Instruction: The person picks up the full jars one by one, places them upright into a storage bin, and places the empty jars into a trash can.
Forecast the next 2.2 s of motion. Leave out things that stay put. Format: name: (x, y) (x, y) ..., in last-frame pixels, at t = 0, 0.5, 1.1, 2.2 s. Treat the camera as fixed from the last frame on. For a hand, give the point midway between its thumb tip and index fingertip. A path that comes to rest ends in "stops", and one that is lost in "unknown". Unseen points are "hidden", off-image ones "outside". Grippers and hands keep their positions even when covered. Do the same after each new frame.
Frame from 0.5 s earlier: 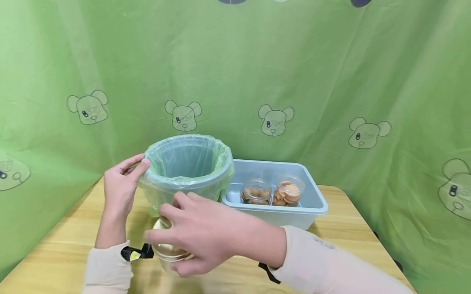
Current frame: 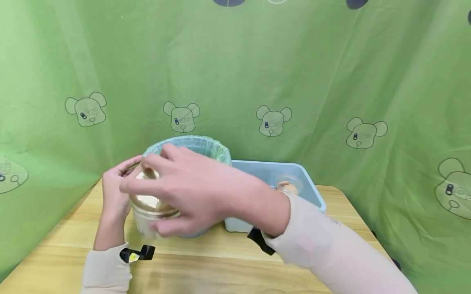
empty clear jar with gold lid: (153, 209) (161, 157) (173, 150) hidden
right hand: (153, 206) (163, 152) (176, 146) (180, 156)

